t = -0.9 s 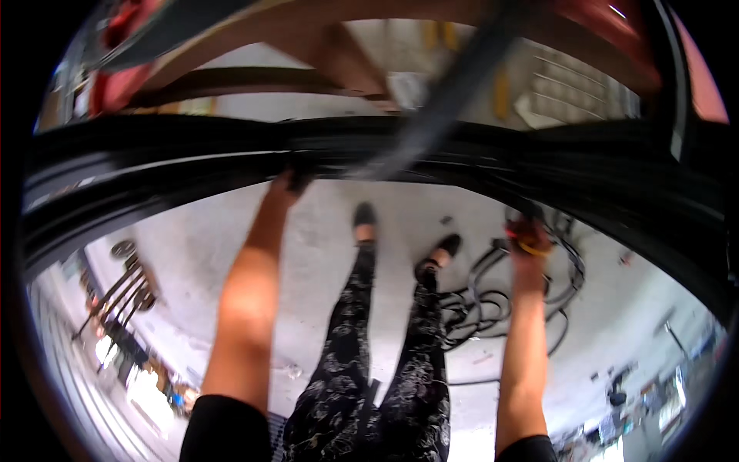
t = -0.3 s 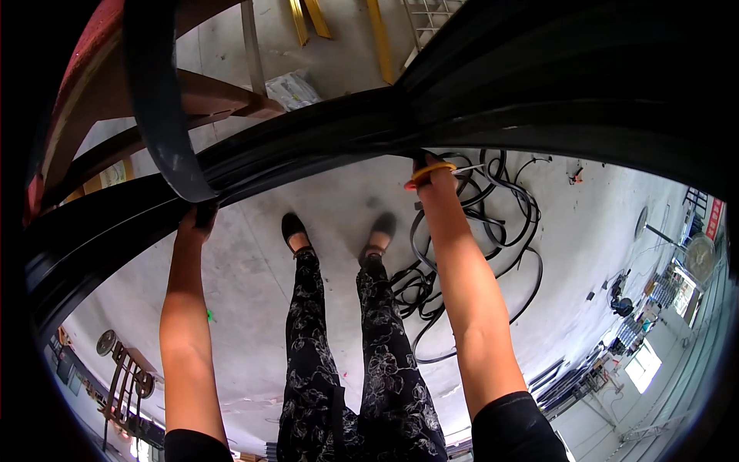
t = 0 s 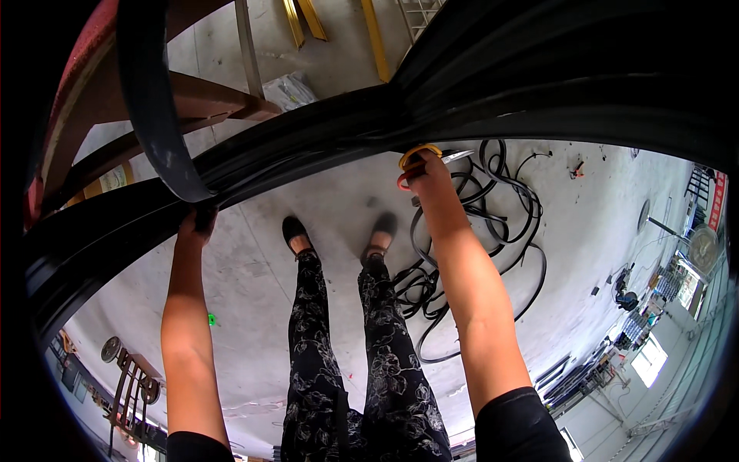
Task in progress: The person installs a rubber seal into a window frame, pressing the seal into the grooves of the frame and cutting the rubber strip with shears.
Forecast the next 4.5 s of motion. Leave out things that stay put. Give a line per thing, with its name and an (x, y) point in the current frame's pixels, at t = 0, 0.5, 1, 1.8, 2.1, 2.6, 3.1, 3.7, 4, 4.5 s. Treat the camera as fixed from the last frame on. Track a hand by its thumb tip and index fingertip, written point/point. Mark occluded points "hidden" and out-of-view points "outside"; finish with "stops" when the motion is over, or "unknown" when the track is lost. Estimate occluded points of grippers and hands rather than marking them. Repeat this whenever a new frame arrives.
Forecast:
shears with yellow and red handles: (427, 161) (425, 160) (447, 231) (362, 311) (396, 357) (391, 371) (380, 363) (401, 372) (435, 383) (460, 387)
long black rubber strip: (485, 215) (481, 213) (489, 211) (450, 240) (435, 235) (436, 243) (438, 243) (447, 245) (453, 253) (457, 252)
left hand: (192, 207)/(199, 197) (191, 206)/(198, 197) (214, 262)/(220, 269) (346, 314)/(335, 317) (331, 316)/(320, 313) (337, 319)/(329, 315) (349, 336)/(341, 329) (361, 367)/(373, 297) (392, 379)/(437, 314) (436, 370)/(450, 342)
right hand: (421, 149)/(421, 149) (422, 149)/(420, 146) (428, 230)/(433, 217) (352, 328)/(367, 308) (381, 369)/(377, 345) (378, 385)/(375, 364) (367, 371)/(364, 352) (383, 383)/(385, 364) (415, 396)/(418, 377) (443, 401)/(444, 390)

